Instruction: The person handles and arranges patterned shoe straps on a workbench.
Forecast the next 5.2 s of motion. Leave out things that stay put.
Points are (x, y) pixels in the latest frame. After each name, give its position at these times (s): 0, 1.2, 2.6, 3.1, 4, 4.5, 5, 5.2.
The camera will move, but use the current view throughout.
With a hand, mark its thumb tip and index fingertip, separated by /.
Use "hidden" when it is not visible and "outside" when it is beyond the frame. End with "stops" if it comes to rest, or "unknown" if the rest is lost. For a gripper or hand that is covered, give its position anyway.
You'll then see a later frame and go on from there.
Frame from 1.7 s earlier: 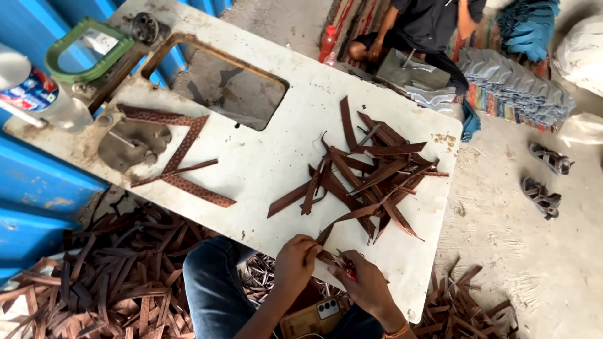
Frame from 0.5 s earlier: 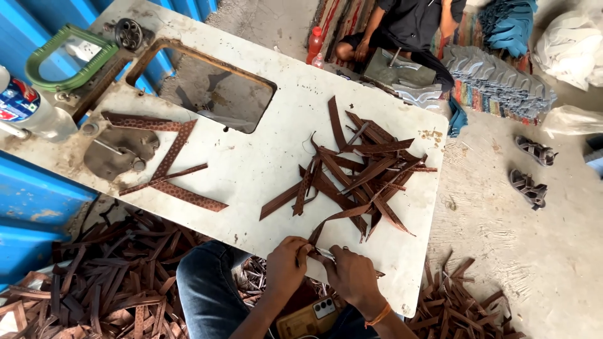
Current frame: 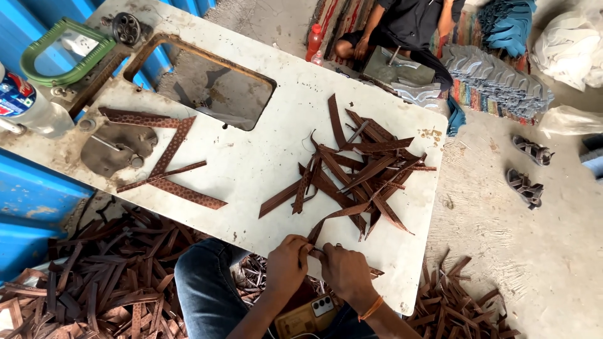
red-handled thread snips: (321, 252) (319, 252) (316, 252) (314, 251) (319, 254) (310, 287) (316, 262) (319, 252)
brown shoe strap: (320, 227) (319, 226) (319, 227) (316, 226) (297, 234) (292, 256) (254, 295) hidden
left hand: (307, 247)/(306, 247) (304, 253)/(303, 252) (296, 248)/(297, 248) (289, 246)/(291, 245) (271, 248)/(278, 246) (262, 267)/(267, 260) (278, 298)/(281, 295) (283, 291)/(284, 287)
right hand: (318, 256)/(329, 260) (318, 257)/(327, 257) (313, 257)/(324, 258) (311, 256)/(320, 254) (309, 260)/(319, 242) (313, 282)/(308, 272) (265, 297)/(253, 279) (305, 208)/(307, 195)

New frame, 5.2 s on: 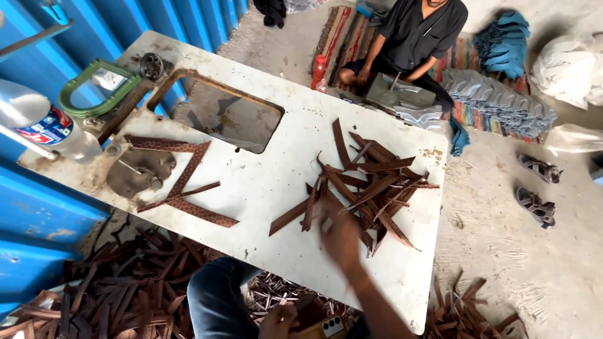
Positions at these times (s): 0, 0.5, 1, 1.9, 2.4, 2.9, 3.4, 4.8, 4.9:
red-handled thread snips: (329, 267) (335, 240) (345, 268) (357, 256) (345, 264) (339, 262) stops
brown shoe strap: (314, 201) (313, 252) (324, 235) (324, 241) (330, 238) stops
left hand: (293, 312)/(294, 309) (291, 270)/(282, 252) (320, 250)/(318, 245) (324, 264)/(322, 257) (321, 264)/(319, 255) (317, 258)/(320, 254) stops
right hand: (315, 225)/(316, 212) (339, 237)/(337, 230) (341, 276)/(344, 262) (355, 257)/(356, 244) (329, 265)/(328, 265) (337, 269)/(345, 264) (334, 267)/(346, 270) (337, 272)/(347, 272) (337, 273)/(347, 272)

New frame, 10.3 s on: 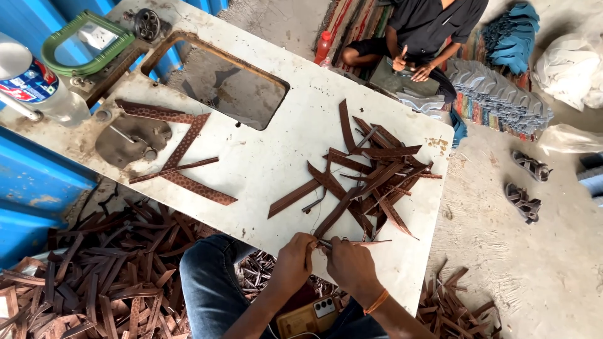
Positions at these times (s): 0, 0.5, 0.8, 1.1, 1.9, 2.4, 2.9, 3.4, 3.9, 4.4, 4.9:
red-handled thread snips: (325, 244) (325, 245) (322, 242) (324, 245) (342, 248) (346, 255) (325, 250) (322, 245) stops
right hand: (325, 251)/(335, 252) (324, 251)/(335, 252) (328, 253)/(334, 251) (323, 250)/(333, 250) (332, 253)/(342, 243) (339, 256)/(344, 250) (321, 257)/(333, 254) stops

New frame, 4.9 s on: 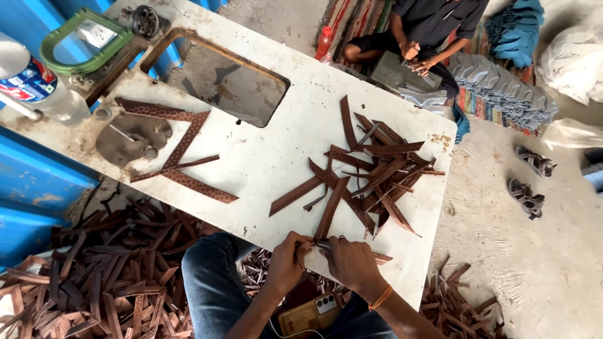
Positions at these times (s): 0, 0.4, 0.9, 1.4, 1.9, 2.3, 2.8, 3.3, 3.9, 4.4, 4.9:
red-handled thread snips: (323, 245) (323, 245) (324, 246) (324, 245) (322, 247) (337, 255) (342, 258) (347, 262) (353, 282) (353, 255) (368, 240)
brown shoe strap: (333, 182) (333, 182) (333, 182) (333, 182) (333, 182) (333, 182) (333, 182) (333, 182) (339, 208) (338, 208) (342, 219)
left hand: (306, 245)/(305, 246) (305, 245)/(304, 245) (305, 244)/(304, 245) (305, 243)/(305, 244) (306, 243)/(305, 244) (279, 250)/(284, 249) (273, 287)/(269, 275) (320, 204)/(312, 193) (326, 248)/(325, 250) (319, 263)/(318, 267) unknown
right hand: (324, 252)/(332, 249) (322, 250)/(333, 252) (324, 250)/(332, 250) (321, 252)/(336, 253) (319, 252)/(333, 254) (334, 256)/(341, 244) (263, 292)/(250, 279) (340, 259)/(342, 254) (356, 246)/(338, 260) (352, 229)/(343, 245) (357, 235)/(355, 235)

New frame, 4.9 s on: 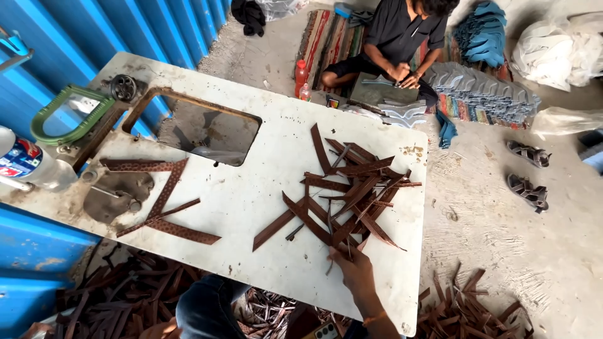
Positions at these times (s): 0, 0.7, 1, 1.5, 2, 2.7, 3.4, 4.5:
red-handled thread snips: (346, 252) (336, 282) (349, 287) (339, 265) (338, 251) (325, 265) (306, 258) (303, 256)
brown shoe strap: (321, 234) (329, 264) (297, 239) stops
right hand: (334, 249)/(334, 249) (321, 280)/(317, 276) (323, 285)/(319, 275) (334, 268)/(337, 259) (328, 252)/(333, 247) (311, 271)/(323, 264) (309, 266)/(318, 266) (309, 265)/(314, 262)

